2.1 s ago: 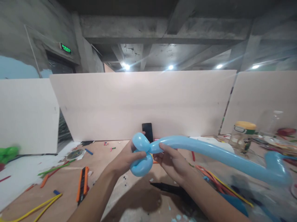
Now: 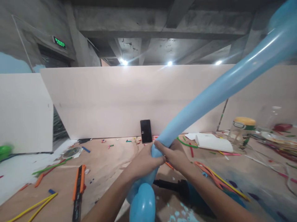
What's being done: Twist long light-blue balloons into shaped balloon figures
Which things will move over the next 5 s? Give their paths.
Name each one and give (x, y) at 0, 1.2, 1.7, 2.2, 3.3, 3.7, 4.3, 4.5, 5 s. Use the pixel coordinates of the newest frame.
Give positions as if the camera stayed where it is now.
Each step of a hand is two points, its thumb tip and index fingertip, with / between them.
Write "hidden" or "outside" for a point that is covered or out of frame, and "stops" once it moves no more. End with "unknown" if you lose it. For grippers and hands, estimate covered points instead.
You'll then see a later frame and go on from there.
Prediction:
long light-blue balloon: (181, 122) (165, 124) (134, 123) (157, 145) (115, 147) (117, 151) (113, 151) (112, 158) (112, 161)
left hand: (166, 159)/(168, 151) (171, 152)/(167, 156) (144, 134)/(146, 136) (145, 140)/(155, 137) (152, 146)/(153, 141) (156, 157)/(154, 151) (150, 162)/(150, 139) (152, 173)/(151, 141) (154, 173)/(151, 142)
right hand: (154, 142)/(157, 149) (159, 125)/(157, 131) (147, 144)/(145, 146) unknown

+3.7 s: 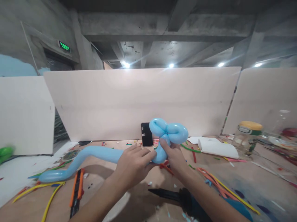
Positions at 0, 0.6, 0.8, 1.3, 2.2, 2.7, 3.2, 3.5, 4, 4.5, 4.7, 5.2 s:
long light-blue balloon: (116, 155) (112, 155) (111, 163) (111, 166) (112, 164) (109, 157) (108, 160) (108, 159) (99, 171) (145, 171) (130, 176) (135, 178)
left hand: (156, 163)/(155, 156) (150, 168)/(150, 143) (152, 180)/(151, 146) (154, 180)/(152, 147) (153, 176)/(152, 161) (142, 170)/(146, 163) (145, 189)/(157, 170) (147, 180)/(145, 176) (151, 177)/(149, 178) (149, 181)/(150, 179) (150, 184)/(157, 178) (162, 174)/(165, 156)
right hand: (160, 140)/(160, 140) (157, 157)/(153, 154) (156, 164)/(150, 158) (155, 172)/(152, 158) (155, 180)/(154, 165) (153, 173)/(154, 171) unknown

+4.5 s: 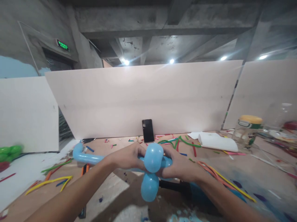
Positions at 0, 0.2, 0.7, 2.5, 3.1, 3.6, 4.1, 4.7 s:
long light-blue balloon: (146, 163) (132, 168) (138, 170) (155, 151) (161, 157) (160, 155) (140, 174) (134, 139)
left hand: (151, 172)/(151, 171) (151, 175)/(158, 170) (163, 165)/(166, 150) (152, 149)/(156, 147) (160, 159)/(159, 148) (157, 159)/(162, 154) (162, 165)/(155, 155) (153, 151)/(152, 148)
right hand: (159, 175)/(149, 151) (160, 176)/(150, 155) (166, 162)/(157, 144) (166, 144)/(161, 143) (167, 155)/(159, 146) (166, 168)/(159, 161) (169, 157)/(159, 161) (174, 135)/(166, 139)

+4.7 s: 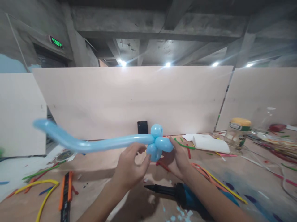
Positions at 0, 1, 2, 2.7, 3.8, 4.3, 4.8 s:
long light-blue balloon: (128, 141) (119, 141) (122, 141) (136, 138) (150, 134) (147, 152) (149, 153)
left hand: (148, 154)/(147, 151) (145, 149)/(147, 153) (144, 147)/(147, 156) (145, 153)/(153, 160) (144, 149)/(142, 145) (136, 142)/(138, 142) (138, 144)/(141, 145)
right hand: (169, 137)/(161, 142) (152, 151)/(152, 157) (152, 160)/(150, 154) (158, 171)/(151, 154) (152, 161)/(150, 147) (155, 148)/(152, 152) (154, 150)/(153, 149)

